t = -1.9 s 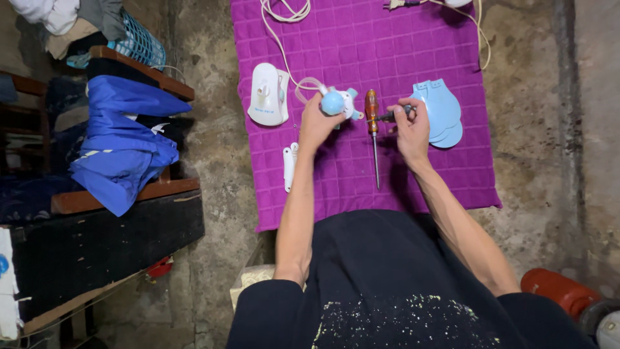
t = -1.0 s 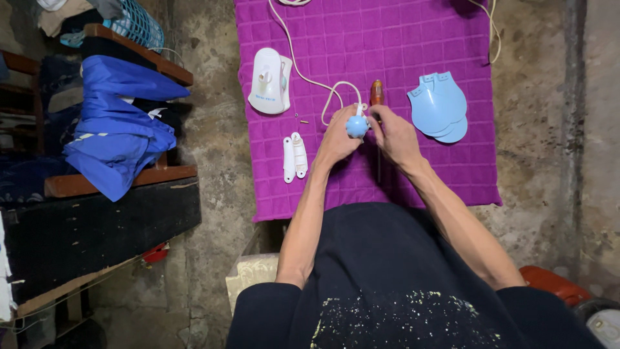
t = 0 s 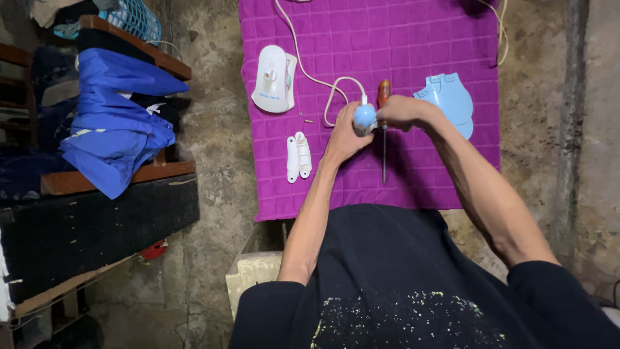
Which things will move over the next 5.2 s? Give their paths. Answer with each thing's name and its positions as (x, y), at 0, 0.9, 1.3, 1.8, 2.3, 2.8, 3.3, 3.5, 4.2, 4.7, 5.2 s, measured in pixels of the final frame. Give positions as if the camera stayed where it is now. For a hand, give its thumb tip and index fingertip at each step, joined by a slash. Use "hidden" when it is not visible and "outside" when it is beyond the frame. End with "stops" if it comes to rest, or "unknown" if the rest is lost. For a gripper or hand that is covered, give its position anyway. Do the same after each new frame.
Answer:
left hand: (370, 137)/(362, 105) (368, 136)/(361, 108) (373, 134)/(362, 109) (372, 135)/(360, 109) (373, 134)/(358, 108) (370, 133)/(356, 107) (373, 131)/(360, 105) (374, 130)/(360, 105) (375, 136)/(365, 109) (382, 129)/(364, 105) (377, 129)/(362, 105)
right hand: (378, 119)/(390, 124) (374, 117)/(382, 112) (387, 111)/(385, 99) (382, 119)/(384, 102) (371, 112)/(382, 106) (383, 123)/(384, 113) (378, 114)/(385, 101) (380, 116)/(385, 106) (387, 126)/(384, 119) (384, 114)/(393, 102) (386, 117)/(382, 111)

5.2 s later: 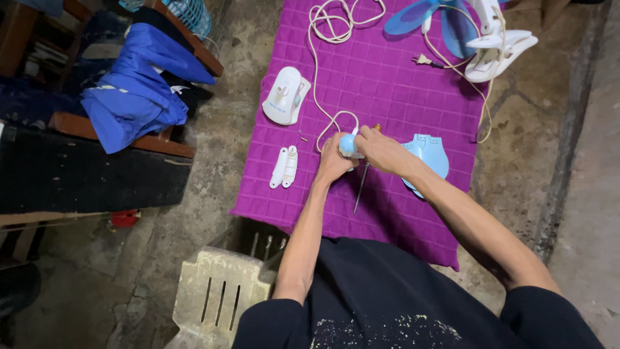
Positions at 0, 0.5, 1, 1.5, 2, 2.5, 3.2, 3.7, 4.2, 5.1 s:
small black screwdriver: hidden hidden hidden hidden hidden hidden hidden (362, 149) (384, 163) (378, 171)
left hand: (357, 163)/(349, 139) (358, 161)/(348, 138) (359, 157)/(348, 138) (359, 161)/(348, 138) (357, 161)/(348, 139) (357, 162)/(348, 140) (358, 159)/(345, 142) (348, 155)/(335, 137) (346, 155)/(341, 137) (334, 154)/(337, 137)
right hand: (365, 153)/(362, 146) (363, 139)/(371, 135) (351, 144)/(361, 138) (365, 155)/(362, 153) (362, 145)/(366, 135) (361, 137)/(363, 133) (361, 147)/(362, 134) (372, 149)/(362, 145) (391, 160)/(393, 153) (377, 161)/(379, 158)

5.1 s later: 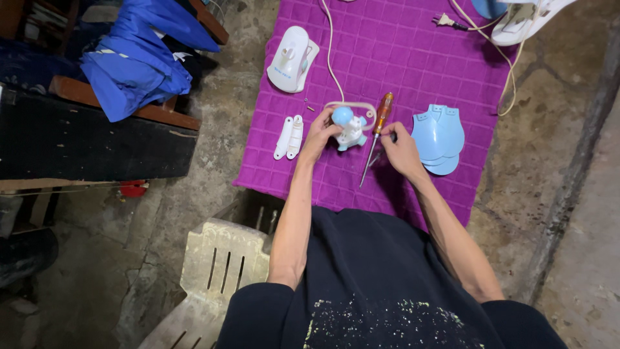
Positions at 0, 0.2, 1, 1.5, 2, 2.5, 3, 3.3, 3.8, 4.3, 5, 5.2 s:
white and blue fan motor with cord: (348, 127) (349, 118) (352, 132) (354, 133) (359, 131) (384, 112) (385, 132) (381, 130) (361, 121) (359, 123) (358, 123) (381, 129)
left hand: (340, 128)/(343, 111) (341, 117)/(338, 101) (336, 114)/(365, 115) (338, 115)/(363, 114) (342, 124)/(355, 127) (339, 136)/(340, 130) (363, 138)/(374, 113) (387, 154)/(381, 112) (376, 130)/(364, 114) (356, 120)/(360, 104) (343, 110)/(356, 100) (396, 144)/(378, 103)
right hand: (384, 137)/(386, 134) (384, 144)/(386, 141) (348, 146)/(375, 109) (342, 151)/(369, 109) (369, 135)/(386, 121) (415, 105)/(399, 111) (407, 121)/(372, 134) (406, 118)/(379, 132) (391, 124)/(366, 121) (390, 122)/(359, 130) (376, 140)/(381, 114) (400, 124)/(375, 110)

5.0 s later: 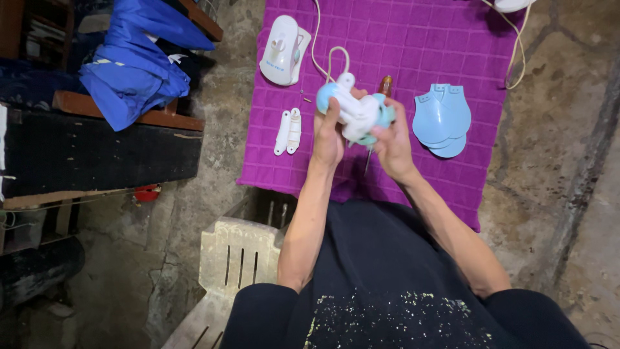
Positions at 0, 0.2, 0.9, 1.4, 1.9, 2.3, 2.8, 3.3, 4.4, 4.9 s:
white and blue fan motor with cord: (354, 111) (377, 115) (376, 112) (362, 121) (365, 120) (364, 123) (363, 123) (362, 125) (375, 118) (375, 120)
left hand: (336, 98)/(349, 86) (392, 131)/(371, 88) (359, 124)/(353, 90) (350, 125)/(346, 102) (352, 129)/(346, 108) (352, 130)/(346, 112) (349, 130)/(346, 111) (353, 134)/(351, 112) (371, 135)/(359, 113) (375, 134)/(364, 116)
right hand: (374, 127)/(378, 99) (397, 107)/(371, 95) (378, 121)/(390, 89) (355, 139)/(366, 108) (363, 137)/(368, 112) (364, 138)/(367, 114) (364, 138)/(366, 115) (360, 141)/(359, 113) (369, 136)/(376, 110) (369, 136)/(378, 115)

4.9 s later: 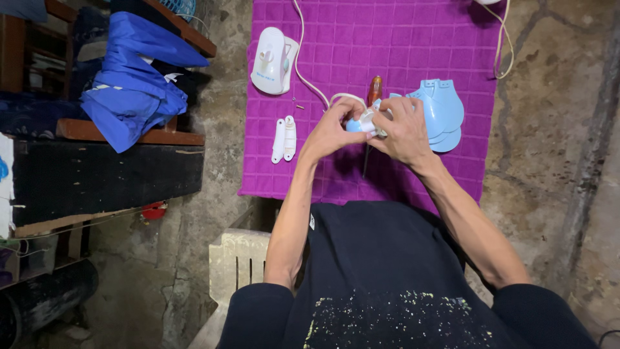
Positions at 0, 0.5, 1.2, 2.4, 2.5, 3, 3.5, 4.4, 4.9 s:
white and blue fan motor with cord: (368, 122) (370, 120) (369, 125) (363, 126) (360, 125) (362, 122) (359, 114) (379, 108) (368, 102)
left hand: (369, 136)/(357, 119) (372, 132)/(361, 119) (370, 133)/(357, 121) (360, 128)/(350, 118) (354, 120)/(346, 110) (354, 107)/(363, 90) (339, 90)/(338, 80) (387, 124)/(295, 87) (383, 120)/(314, 85)
right hand: (365, 138)/(372, 117) (370, 136)/(375, 116) (370, 141)/(373, 118) (362, 143)/(364, 119) (356, 145)/(361, 121) (373, 102)/(353, 116) (395, 100)/(356, 110) (421, 93)/(376, 89) (421, 93)/(373, 96)

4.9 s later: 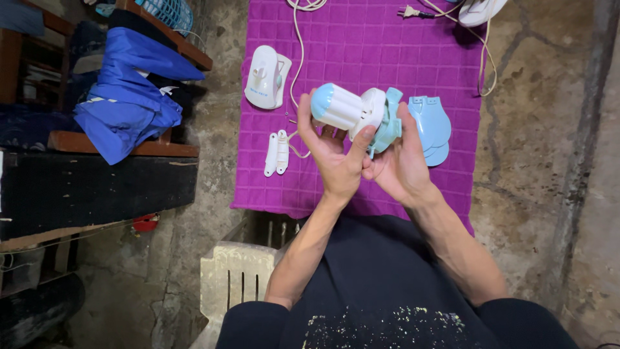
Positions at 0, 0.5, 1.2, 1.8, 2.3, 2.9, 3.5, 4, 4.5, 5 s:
white and blue fan motor with cord: (358, 113) (352, 113) (351, 113) (349, 115) (354, 123) (374, 137) (354, 119) (360, 129) (376, 148) (380, 148)
left hand: (372, 130)/(305, 97) (361, 116)/(305, 81) (328, 112)/(313, 85) (320, 106)/(339, 101) (330, 110)/(323, 97) (370, 162)/(341, 94) (333, 121)/(324, 102) (358, 150)/(316, 104) (382, 187)/(333, 100) (394, 183)/(343, 115)
right hand: (409, 105)/(363, 108) (399, 109)/(358, 106) (355, 153)/(390, 95) (355, 153)/(366, 131) (371, 131)/(398, 106) (385, 156)/(402, 115) (386, 131)/(378, 94) (396, 151)/(403, 78) (391, 157)/(403, 112) (419, 136)/(401, 109)

